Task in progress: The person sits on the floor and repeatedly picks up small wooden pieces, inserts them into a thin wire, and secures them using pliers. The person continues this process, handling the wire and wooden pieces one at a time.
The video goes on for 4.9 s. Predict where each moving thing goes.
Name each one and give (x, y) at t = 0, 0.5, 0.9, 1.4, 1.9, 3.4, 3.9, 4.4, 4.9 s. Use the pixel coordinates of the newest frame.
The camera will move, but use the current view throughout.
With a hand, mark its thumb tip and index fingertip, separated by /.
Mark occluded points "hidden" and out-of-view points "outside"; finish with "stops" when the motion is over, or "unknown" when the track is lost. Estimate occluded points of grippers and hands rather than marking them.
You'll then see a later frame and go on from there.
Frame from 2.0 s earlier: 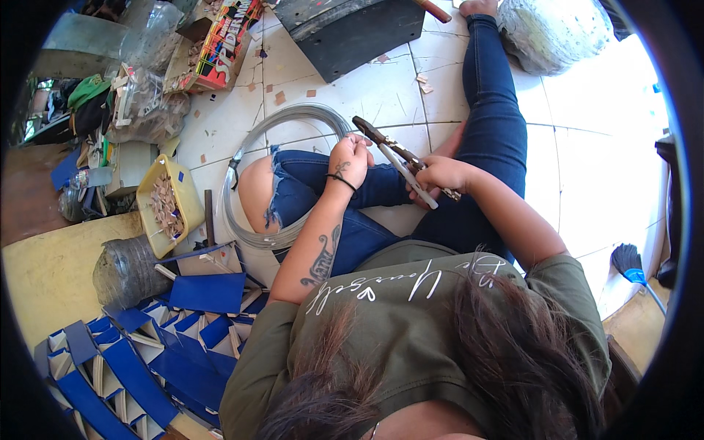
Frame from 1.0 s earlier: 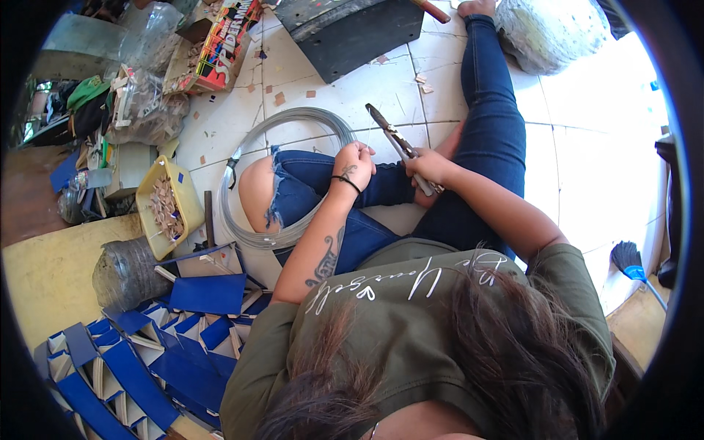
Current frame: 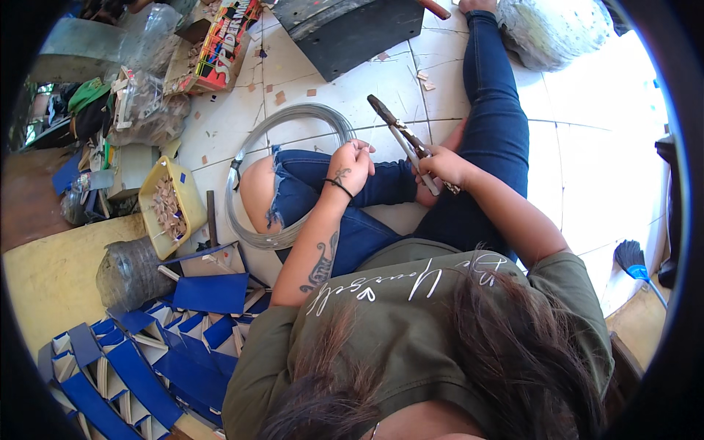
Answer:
long-handled metal pliers: (403, 134) (398, 138) (401, 134) (395, 150) (392, 152) (389, 127) (341, 131) stops
left hand: (363, 147)/(370, 150) (365, 149)/(370, 152) (365, 144)/(369, 147) (362, 135)/(367, 138) (362, 136)/(367, 138) (348, 139)/(357, 140) (347, 139)/(357, 142) (354, 140)/(364, 144) (355, 140)/(365, 144)
right hand: (418, 168)/(414, 169) (411, 166)/(412, 166) (413, 166)/(408, 164) (422, 183)/(403, 169) (417, 188)/(401, 184) (409, 151)/(413, 132) (363, 143)/(366, 123) (409, 78)/(417, 71) (434, 101)/(431, 95)

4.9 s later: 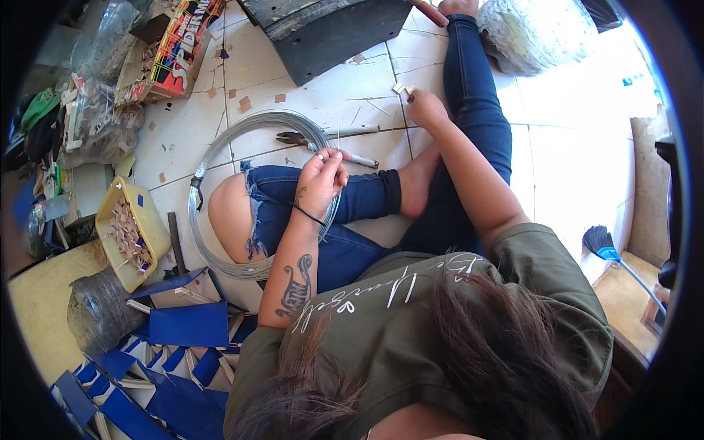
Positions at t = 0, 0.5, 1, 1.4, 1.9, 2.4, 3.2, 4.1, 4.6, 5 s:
bunch of short cut wire pieces: hidden hidden (377, 112) (377, 112) (377, 112) (369, 106) (372, 109) (365, 105) (366, 105) (360, 102)
right hand: (411, 105)/(407, 99) (415, 113)/(438, 104) (388, 134)/(417, 114) (415, 108)/(412, 91) (400, 121)/(397, 103) (376, 114)/(380, 99) (392, 120)/(395, 111) (379, 94)/(374, 92) (390, 102)/(379, 94) (380, 107)/(381, 106)

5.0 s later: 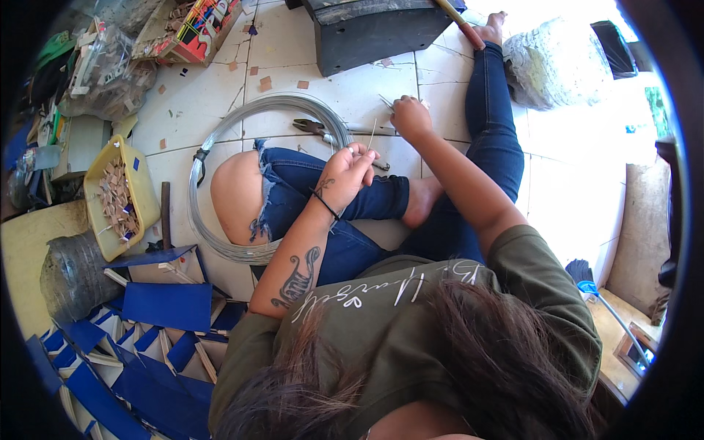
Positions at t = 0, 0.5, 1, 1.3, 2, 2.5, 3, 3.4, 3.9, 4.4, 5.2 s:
coil of silver wire: (271, 178) (271, 179) (266, 178) (266, 177) (266, 177) (262, 186) (269, 199) (269, 202) (266, 192) (267, 187) (273, 176)
bunch of short cut wire pieces: (388, 103) (386, 106) (412, 83) outside hidden hidden hidden hidden hidden hidden hidden
left hand: (371, 152)/(377, 158) (372, 151)/(378, 157) (374, 152)/(381, 157) (376, 153)/(381, 159) (378, 155)/(384, 162) (373, 170)/(372, 177) (288, 256)/(271, 255) (259, 249)/(249, 252) (211, 241)/(221, 235) (195, 222)/(205, 226) (190, 179)/(187, 180)
right hand: (398, 113)/(399, 112) (392, 113)/(394, 111) (418, 84)/(421, 88) outside outside (383, 181)/(367, 160) (372, 218)/(360, 204) (334, 251)/(335, 238) (339, 258)/(346, 249) (337, 264)/(335, 254) (352, 98)/(357, 106)

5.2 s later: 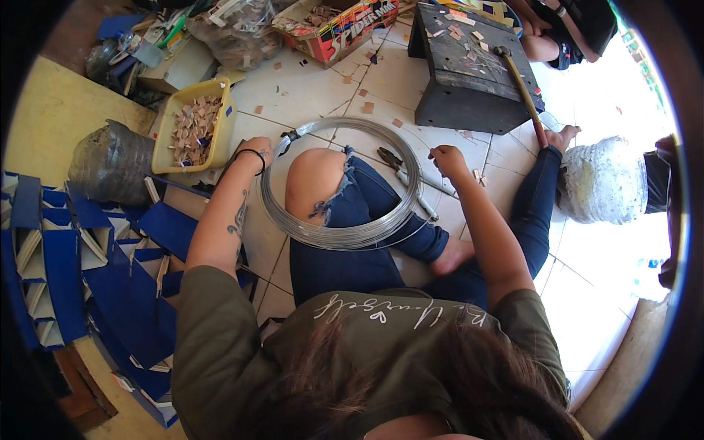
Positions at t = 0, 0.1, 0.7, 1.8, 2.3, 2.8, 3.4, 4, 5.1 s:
coil of silver wire: (341, 183) (341, 182) (344, 184) (341, 183) (342, 184) (342, 185) (335, 183) (326, 184) (360, 233)
left hand: (270, 149)/(266, 148) (276, 144)/(271, 137) (462, 286)/(453, 282) (383, 282)/(383, 277) (387, 279)/(390, 275) (388, 280)/(389, 275) (389, 279)/(389, 275) (387, 282)/(389, 277) (249, 210)/(267, 186)
right hand: (431, 151)/(431, 160) (444, 161)/(443, 171) (499, 209)/(493, 214) (448, 136)/(450, 128) (391, 127)/(398, 127) (399, 120)/(399, 114) (403, 60)/(405, 64) (484, 1)/(489, 4) (467, 120)/(462, 116)

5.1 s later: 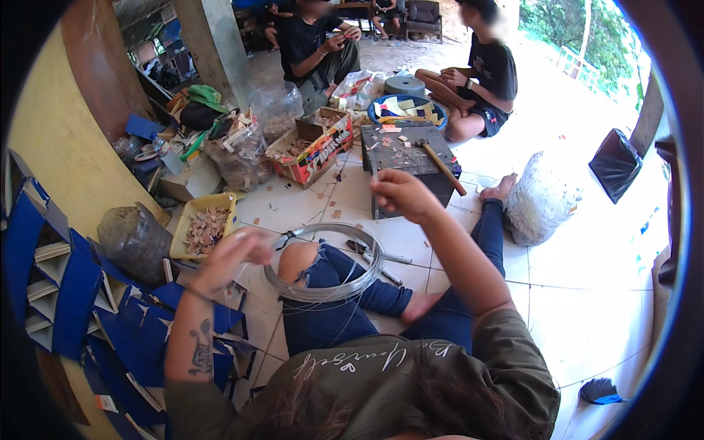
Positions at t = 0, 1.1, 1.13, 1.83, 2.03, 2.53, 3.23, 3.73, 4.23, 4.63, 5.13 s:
long-handled metal pliers: (374, 258) (374, 258) (374, 258) (374, 258) (374, 258) (374, 258) (423, 254) (415, 252) (413, 253) stops
left hand: (258, 243)/(268, 238) (289, 357)/(293, 358) (284, 361)/(288, 361) (377, 241)/(384, 251) (383, 274)/(388, 284) (379, 280)/(386, 280) (385, 243)/(396, 258) (388, 249)/(395, 265) (393, 253)/(398, 271) stops
right hand: (374, 185)/(373, 184) (396, 208)/(394, 205) (391, 218)/(390, 214) (364, 301)/(359, 299) (394, 307)/(391, 298) (404, 281)/(410, 255) (425, 275)/(418, 267) (422, 284)/(413, 268) stops

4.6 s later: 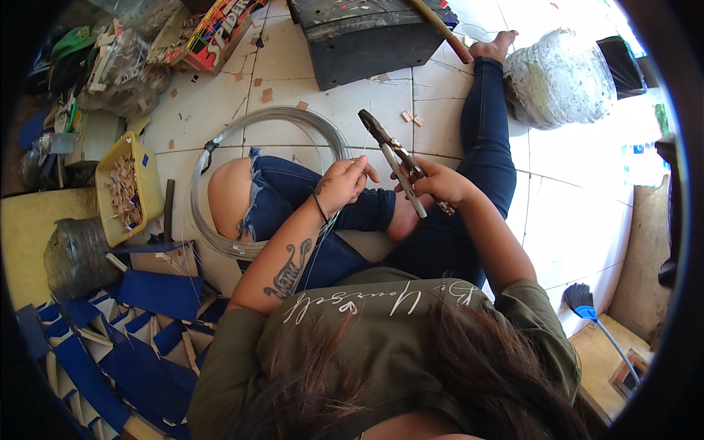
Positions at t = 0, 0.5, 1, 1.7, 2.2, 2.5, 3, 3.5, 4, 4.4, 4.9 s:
left hand: (364, 156)/(374, 181) (365, 156)/(374, 183) (367, 157)/(375, 182) (360, 164)/(363, 171) (356, 153)/(361, 158) (356, 144)/(362, 147) (362, 151)/(366, 154) (362, 152)/(365, 153) (364, 154)/(368, 154) (364, 167)/(369, 170) (361, 164)/(365, 169)
right hand: (414, 190)/(396, 169) (410, 190)/(393, 170) (397, 193)/(389, 190) (392, 180)/(396, 186) (395, 178)/(390, 177) (410, 197)/(389, 177) (407, 190)/(390, 177) (406, 189)/(390, 174) (402, 187)/(395, 190) (395, 178)/(395, 182) (394, 180)/(396, 182)

